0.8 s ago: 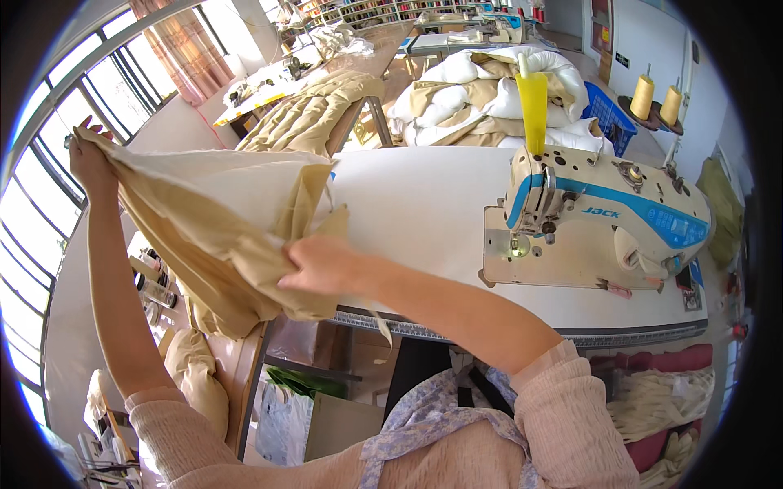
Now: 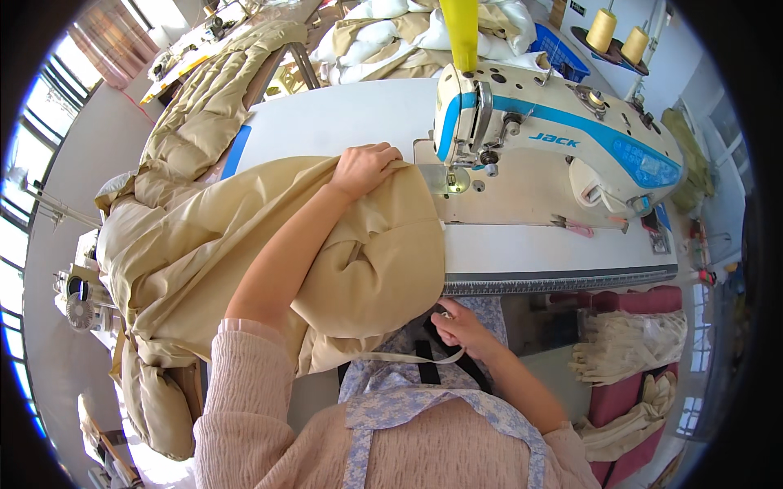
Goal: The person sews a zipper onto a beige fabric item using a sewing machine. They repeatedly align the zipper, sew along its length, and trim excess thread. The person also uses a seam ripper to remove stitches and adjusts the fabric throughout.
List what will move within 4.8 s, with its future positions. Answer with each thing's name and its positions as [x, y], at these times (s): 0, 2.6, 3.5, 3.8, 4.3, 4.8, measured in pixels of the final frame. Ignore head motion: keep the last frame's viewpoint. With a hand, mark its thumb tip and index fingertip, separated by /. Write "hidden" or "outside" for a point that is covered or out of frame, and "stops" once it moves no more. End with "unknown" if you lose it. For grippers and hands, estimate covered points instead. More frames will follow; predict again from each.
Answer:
beige padded jacket with white lining: [275, 257] [294, 223] [282, 230] stops
long beige zipper: [422, 358] hidden [445, 272] [446, 277] [421, 279] [437, 274]
left hand: [399, 165]/[395, 160] [392, 245]/[390, 208] [439, 260]/[434, 255] [442, 265]/[436, 266] [408, 206]/[405, 217] [451, 187]/[443, 188]
right hand: [429, 317]/[423, 306] [434, 367]/[438, 380] [437, 287]/[437, 251] [435, 289]/[432, 281] [435, 327]/[422, 323] [433, 345]/[419, 336]

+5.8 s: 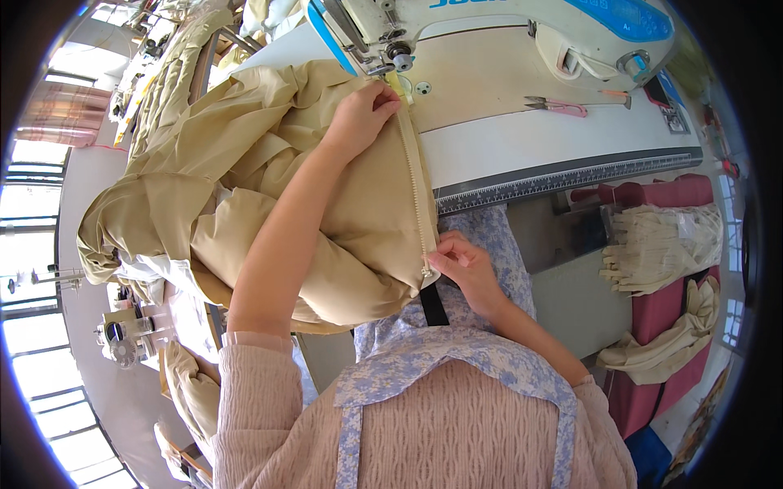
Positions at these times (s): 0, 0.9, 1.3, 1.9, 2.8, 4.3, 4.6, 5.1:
beige padded jacket with white lining: [263, 202] [274, 198] [275, 197] [270, 197] [260, 190] [256, 190] [254, 183] [257, 183]
long beige zipper: [417, 189] [420, 193] [421, 195] [418, 191] [424, 196] [420, 162] [418, 156] [417, 156]
left hand: [396, 105]/[391, 103] [400, 121]/[394, 118] [400, 123]/[393, 118] [400, 126]/[393, 122] [420, 176]/[412, 138] [435, 188]/[415, 140] stops
right hand: [430, 258]/[427, 261] [425, 261]/[427, 273] [422, 267]/[432, 277] [421, 267]/[436, 279] [425, 272]/[438, 281] [438, 99]/[444, 95] [406, 83]/[407, 66] [407, 82]/[408, 68]

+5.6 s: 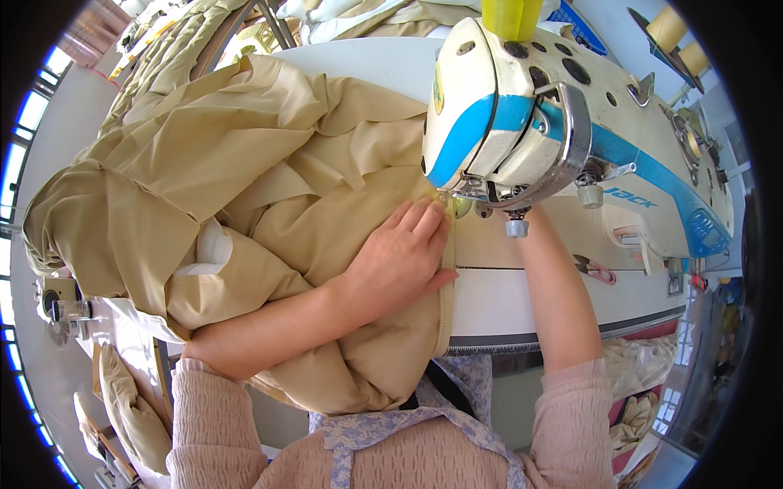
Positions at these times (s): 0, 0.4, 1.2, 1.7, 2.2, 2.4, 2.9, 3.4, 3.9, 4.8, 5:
beige padded jacket with white lining: [245, 222] [246, 224] [233, 263] [209, 308] [234, 275] [233, 271] [236, 275] [242, 244] [251, 241] [261, 235] [255, 236]
long beige zipper: [448, 281] [445, 289] [441, 306] [441, 306] [441, 306] [445, 316] [393, 319] [388, 270] [441, 298] [448, 295] [450, 293]
left hand: [447, 279]/[442, 218] [446, 274]/[446, 216] [382, 302]/[363, 282] [254, 379]/[242, 369] [401, 316]/[432, 290] [397, 319]/[438, 296] [388, 268]/[410, 238] [375, 160]/[389, 167] [413, 280]/[437, 258] [415, 272]/[442, 256] [422, 273]/[443, 256]
right hand: [459, 147]/[464, 134] [468, 156]/[472, 147] [408, 396]/[396, 391] [333, 372]/[302, 355] [427, 385]/[412, 371] [427, 348]/[409, 355] [431, 346]/[417, 330] [421, 348]/[422, 341] [432, 329]/[427, 314] [430, 347]/[437, 346] [430, 348]/[436, 346]

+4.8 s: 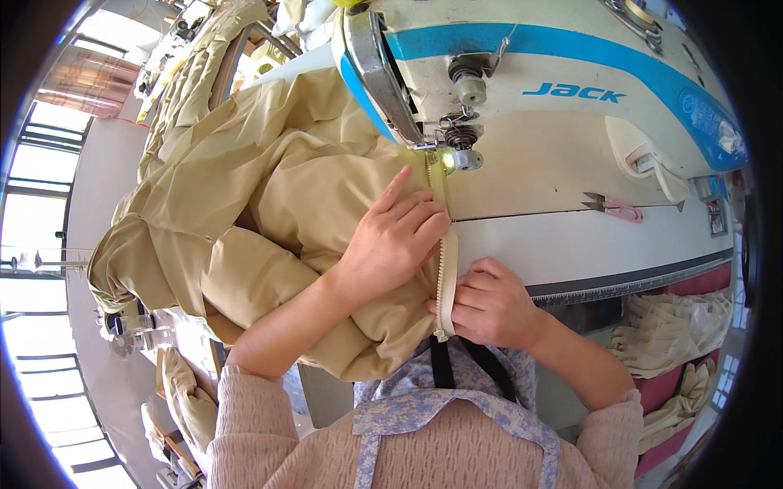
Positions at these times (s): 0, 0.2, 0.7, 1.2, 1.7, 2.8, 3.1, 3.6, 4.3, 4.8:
beige padded jacket with white lining: [269, 222] [265, 224] [256, 217] [274, 212] [271, 212] [261, 201] [254, 205] [237, 241] [246, 238] [228, 198]
long beige zipper: [448, 254] [450, 252] [447, 236] [442, 250] [445, 250] [439, 240] [442, 237] [466, 243] stops
left hand: [423, 238]/[443, 218] [429, 238]/[444, 218] [431, 202]/[433, 191] [418, 259]/[434, 236] [425, 260]/[435, 237] [422, 225]/[435, 204] [427, 204]/[436, 189] [242, 266]/[237, 248] [141, 284]/[156, 262] [119, 134]/[111, 120]
right hand: [447, 313]/[453, 310] [447, 314]/[450, 310] [444, 289]/[432, 277] [446, 322]/[441, 312] [444, 320]/[439, 311] [438, 294]/[431, 277] [440, 277]/[432, 261] [412, 330]/[380, 320] [370, 384]/[377, 372] [341, 367]/[333, 356]

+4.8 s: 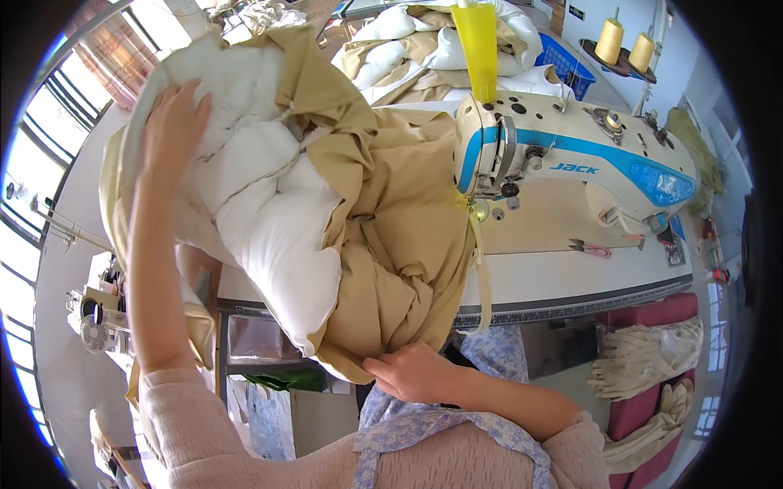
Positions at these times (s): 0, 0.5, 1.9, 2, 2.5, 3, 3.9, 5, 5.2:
beige padded jacket with white lining: [300, 208] [313, 229] [321, 237] [315, 237] [315, 235] [317, 233] [310, 234] stops
long beige zipper: [482, 271] [482, 271] [491, 276] [496, 275] [472, 262] [471, 249] [468, 243] [479, 257] [470, 249]
left hand: [203, 110]/[198, 94] [340, 239]/[339, 218] [452, 272]/[452, 245] [468, 262]/[462, 237] [471, 247]/[472, 239] [460, 246]/[456, 244] [453, 214]/[447, 214] [465, 256]/[459, 252] [457, 241]/[450, 241]
right hand: [373, 378]/[368, 367] [411, 386]/[413, 382] [495, 270]/[501, 268] [497, 260]/[499, 263] [470, 287]/[488, 261] [476, 278]/[476, 261] [473, 284]/[474, 260] [485, 273]/[475, 259] [475, 281]/[472, 262]

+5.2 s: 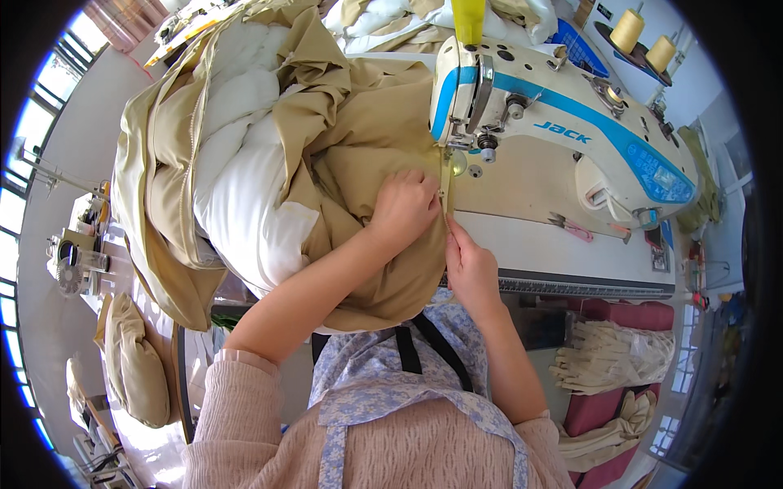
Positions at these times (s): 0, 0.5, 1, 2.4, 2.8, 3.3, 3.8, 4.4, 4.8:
beige padded jacket with white lining: [281, 174] [280, 175] [281, 173] [298, 177] [303, 161] [302, 163] [306, 154] [317, 154] [310, 156]
long beige zipper: [445, 205] [447, 206] [445, 206] [432, 244] [441, 240] [443, 239] [434, 232] [438, 237] [441, 229]
left hand: [432, 194]/[425, 193] [433, 157]/[424, 155] [432, 159]/[423, 155] [413, 239]/[434, 219] [421, 248]/[433, 233] [424, 248]/[432, 239] [419, 235]/[439, 217] [419, 247]/[436, 230] [424, 235]/[435, 222]
right hand: [445, 239]/[446, 220] [442, 240]/[443, 220] [440, 241]/[441, 220] [438, 299]/[437, 277] [434, 296]/[431, 285] [433, 298]/[425, 287] [423, 290]/[423, 282] [425, 301]/[426, 288] [427, 290]/[424, 275]

